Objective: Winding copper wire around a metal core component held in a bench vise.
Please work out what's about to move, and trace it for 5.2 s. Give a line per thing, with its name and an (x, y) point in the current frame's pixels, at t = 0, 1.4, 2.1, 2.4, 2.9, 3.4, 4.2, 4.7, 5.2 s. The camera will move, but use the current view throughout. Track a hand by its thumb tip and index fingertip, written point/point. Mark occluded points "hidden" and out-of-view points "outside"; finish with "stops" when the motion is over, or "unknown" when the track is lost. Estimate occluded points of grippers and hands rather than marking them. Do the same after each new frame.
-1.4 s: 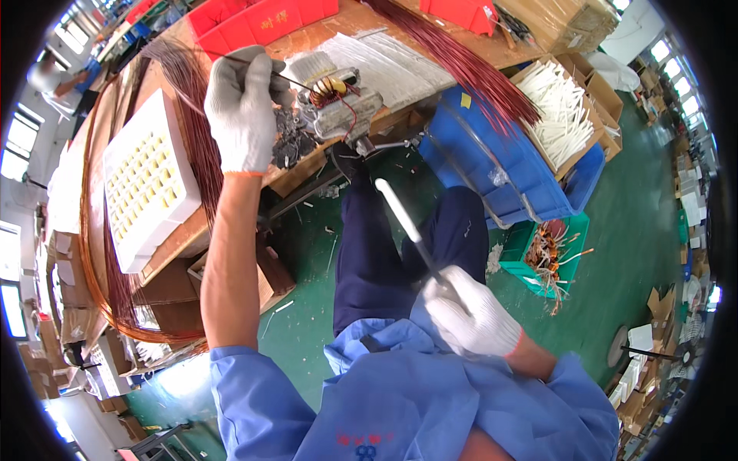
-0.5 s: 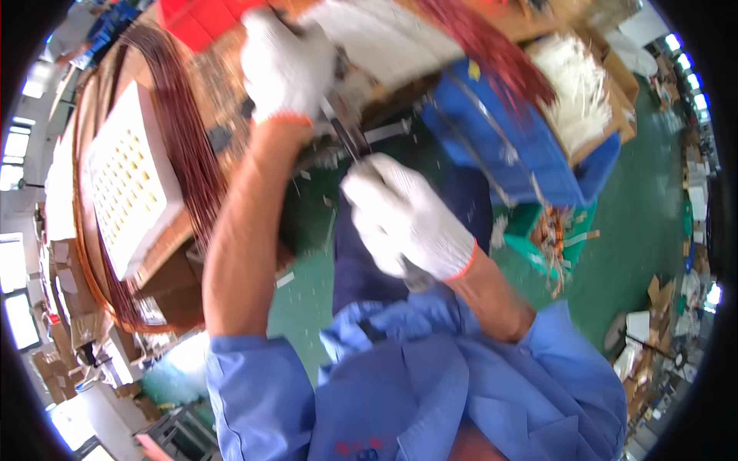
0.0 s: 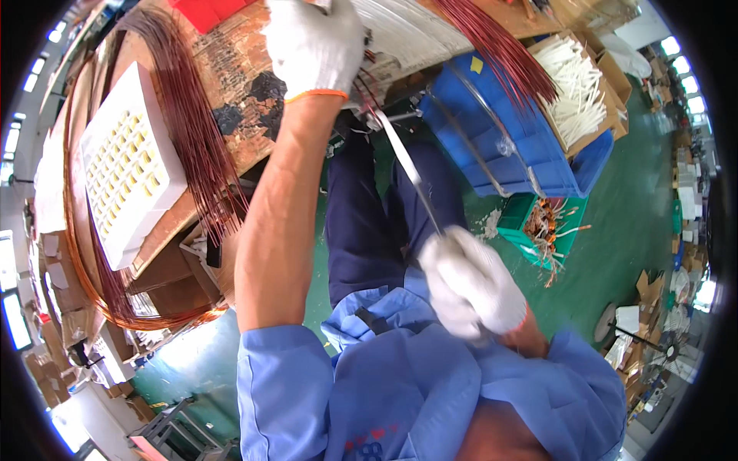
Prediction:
hook tool with white tip: (429, 212) (378, 120) (446, 269) (432, 238) (357, 97) (415, 245) (453, 51) (454, 48) (356, 143)
dark red copper wire: (369, 92) outside (415, 136) (378, 86) (287, 2) (376, 100) (370, 95) (374, 98) (355, 95)
metal vise handle: (399, 116) (399, 116) (399, 116) (399, 116) (399, 116) (399, 116) (398, 108) (406, 102) (353, 129)
left hand: outside (341, 5)/(305, 10) (345, 59)/(365, 26) (354, 54)/(378, 24) (306, 10)/(303, 22) outside/(308, 13) (378, 36)/(330, 40) (374, 38)/(336, 41) (362, 43)/(322, 52)
right hand: (440, 261)/(436, 268) (386, 145)/(383, 164) (459, 315)/(452, 318) (436, 272)/(432, 278) (366, 114)/(345, 132) (413, 238)/(403, 247) (407, 74)/(416, 63) (421, 64)/(451, 31) (335, 144)/(334, 138)

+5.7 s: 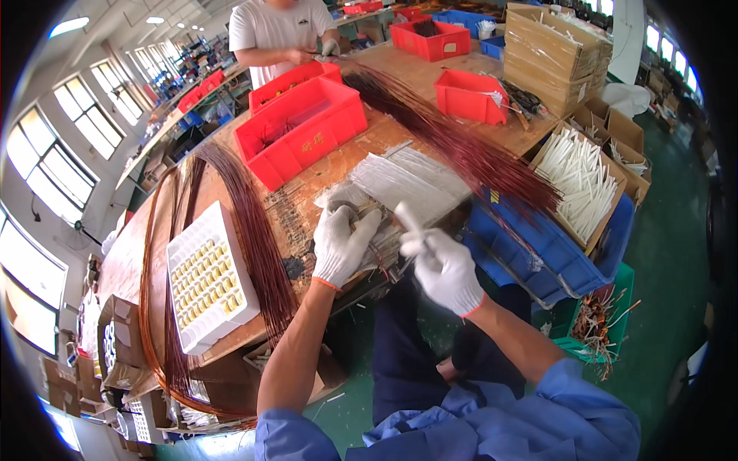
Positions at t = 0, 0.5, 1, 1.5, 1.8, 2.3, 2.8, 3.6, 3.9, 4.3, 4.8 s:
hook tool with white tip: (427, 248) (414, 185) (419, 183) (420, 177) (422, 177) (430, 175) (421, 173) (434, 186) (478, 291) (458, 261) (390, 339)
yellow ring core with copper windings: (353, 221) (294, 240) hidden hidden hidden hidden hidden hidden hidden hidden hidden
yellow ring core: hidden hidden hidden hidden hidden hidden hidden (228, 301) (227, 275) (347, 221) (346, 227)
left hand: (376, 216)/(356, 226) (274, 214)/(289, 224) (262, 138)/(285, 135) (248, 238)/(279, 226) (205, 205)/(243, 189) (134, 141)/(181, 129) (148, 149)/(175, 149) (222, 300)/(222, 314) (229, 279)/(235, 272) (353, 233)/(348, 223) (360, 235)/(355, 223)
right hand: (422, 252)/(409, 243) (413, 201)/(409, 198) (414, 200)/(413, 201) (410, 194)/(405, 192) (413, 196)/(407, 192) (423, 198)/(420, 198) (414, 192)/(409, 193) (422, 204)/(419, 199) (462, 308)/(459, 302) (443, 273)/(441, 260) (383, 347)/(373, 347)

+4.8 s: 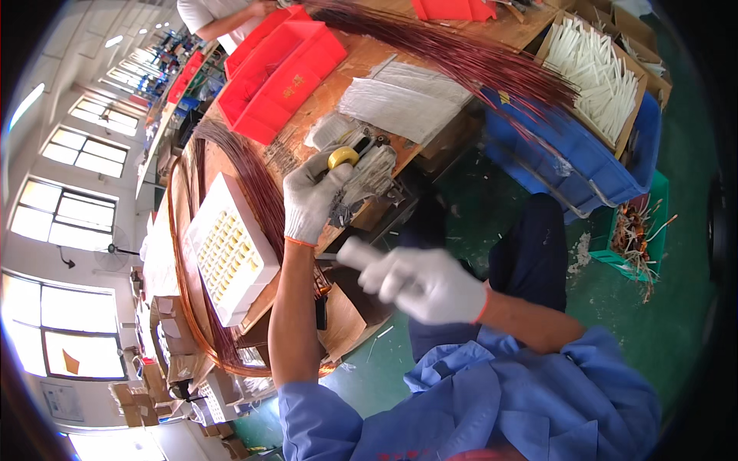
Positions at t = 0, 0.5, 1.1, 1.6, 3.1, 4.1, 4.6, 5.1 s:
hook tool with white tip: (398, 274) (381, 251) (423, 161) (428, 192) (481, 58) (521, 87) (600, 255) (609, 350)
long dark red copper wire strands: hidden hidden hidden hidden (499, 65) (480, 105) (495, 196) (475, 206)
left hand: (350, 165)/(346, 153) (345, 166)/(340, 154) (350, 170)/(346, 156) (356, 166)/(347, 154) (257, 205)/(262, 210) (442, 205)/(462, 192) (553, 238)/(556, 249) (507, 200)/(516, 225)
right hand: (392, 284)/(380, 286) (373, 269)/(356, 238) (421, 160)/(434, 161) (415, 194)/(417, 210) (480, 69)/(490, 67) (518, 116)/(519, 122) (566, 285)/(564, 276) (603, 344)/(607, 348)

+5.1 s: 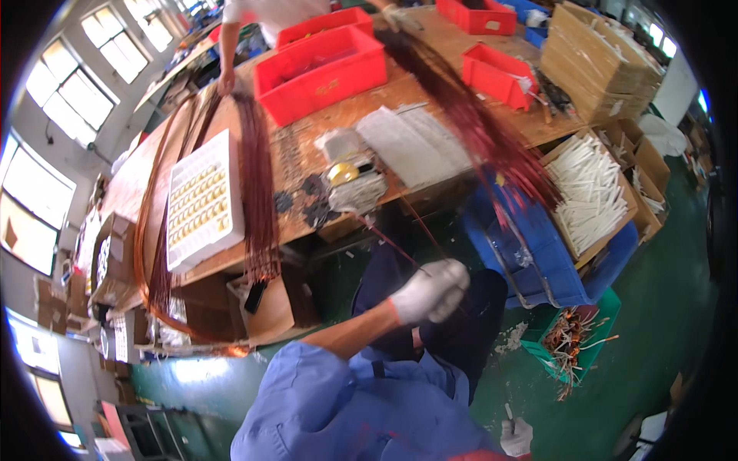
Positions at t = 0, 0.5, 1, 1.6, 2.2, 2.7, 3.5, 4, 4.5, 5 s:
hook tool with white tip: (512, 426) (489, 411) (454, 385) (446, 341) (427, 276) (395, 212) (374, 190) (375, 188) (367, 187) (317, 251)
long dark red copper wire strands: (432, 259) (401, 275) (393, 280) (401, 278) (391, 264) (362, 212) (346, 194) (349, 192) (348, 192) (354, 201)
left hand: (461, 264)/(461, 287) (403, 285)/(412, 310) (395, 296)/(406, 321) (403, 283)/(418, 285) (389, 229)/(405, 237) (314, 161)/(322, 162) (336, 179)/(337, 172) (341, 168)/(345, 175) (339, 158)/(350, 174) (344, 152)/(354, 162)
right hand: (507, 419)/(510, 424) (467, 401)/(464, 404) (443, 384)/(435, 384) (421, 347)/(411, 354) (401, 282)/(389, 276) (368, 224)/(358, 214) (347, 196)/(338, 204) (349, 191)/(350, 207) (344, 193)/(346, 214) (346, 241)/(350, 222)

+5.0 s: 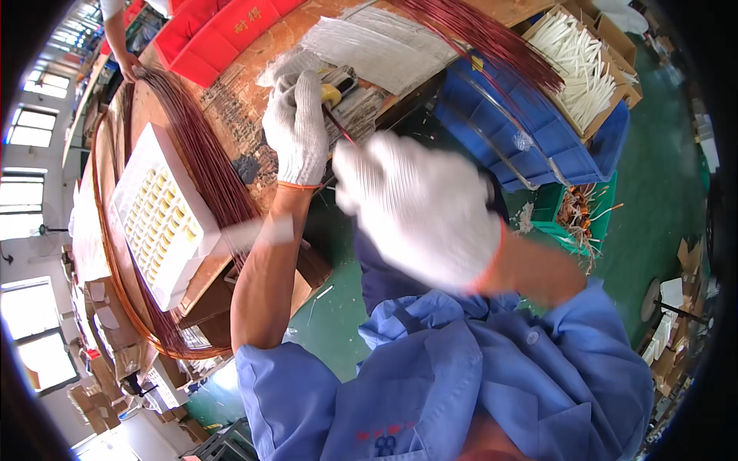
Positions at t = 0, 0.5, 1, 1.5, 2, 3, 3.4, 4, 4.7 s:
hook tool with white tip: (329, 221) (427, 209) (437, 217) (171, 276) (175, 323) (414, 259) (434, 264) (456, 37) (482, 113)
long dark red copper wire strands: (346, 135) (398, 166) (394, 159) hidden hidden hidden (371, 155) (371, 177) (370, 175)
left hand: (307, 77)/(322, 86) (315, 80)/(317, 85) (324, 82)/(327, 92) (334, 69)/(344, 84) (363, 59)/(359, 71) (332, 75)/(341, 89) (308, 81)/(316, 83) (299, 90)/(311, 96) (297, 90)/(315, 97)
right hand: (361, 192)/(359, 166) (395, 203)/(412, 154) (408, 209)/(413, 170) (179, 313)/(187, 292) (174, 330)/(172, 327) (395, 280)/(398, 287) (416, 278)/(417, 283) (442, 29)/(447, 46) (472, 139)/(472, 151)

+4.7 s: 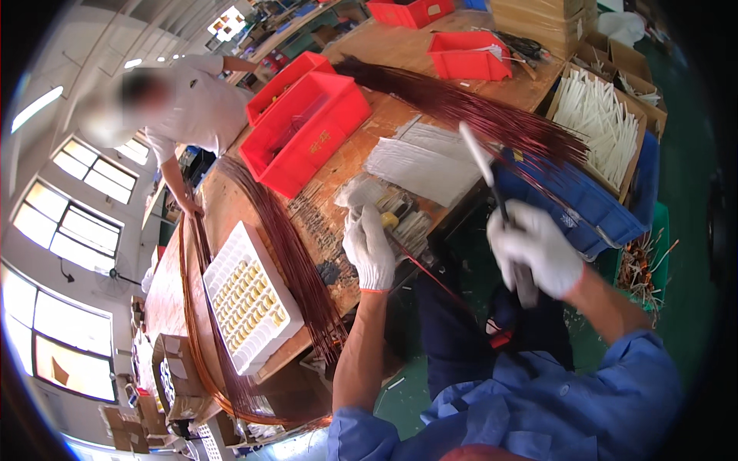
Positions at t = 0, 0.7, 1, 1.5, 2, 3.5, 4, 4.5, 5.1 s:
hook tool with white tip: (504, 213) (469, 301) (471, 301) (425, 258) (304, 179) (317, 169) (383, 140) (443, 286) (413, 246)
long dark red copper wire strands: (429, 274) (441, 269) (445, 269) (476, 257) (336, 140) hidden (345, 182) (325, 182) (331, 178)
left hand: (367, 209)/(382, 212) (375, 202)/(384, 206) (378, 201)/(394, 209) (387, 195)/(399, 202) (399, 209)/(403, 205) (389, 209)/(395, 214) (380, 203)/(394, 212) (372, 203)/(362, 188) (386, 211)/(358, 186)
right hand: (498, 238)/(500, 247) (440, 303)/(450, 260) (442, 302)/(449, 263) (394, 272)/(405, 281) (300, 200)/(340, 211) (338, 188)/(345, 174) (376, 160)/(397, 150) (453, 298)/(442, 296) (431, 245)/(416, 267)

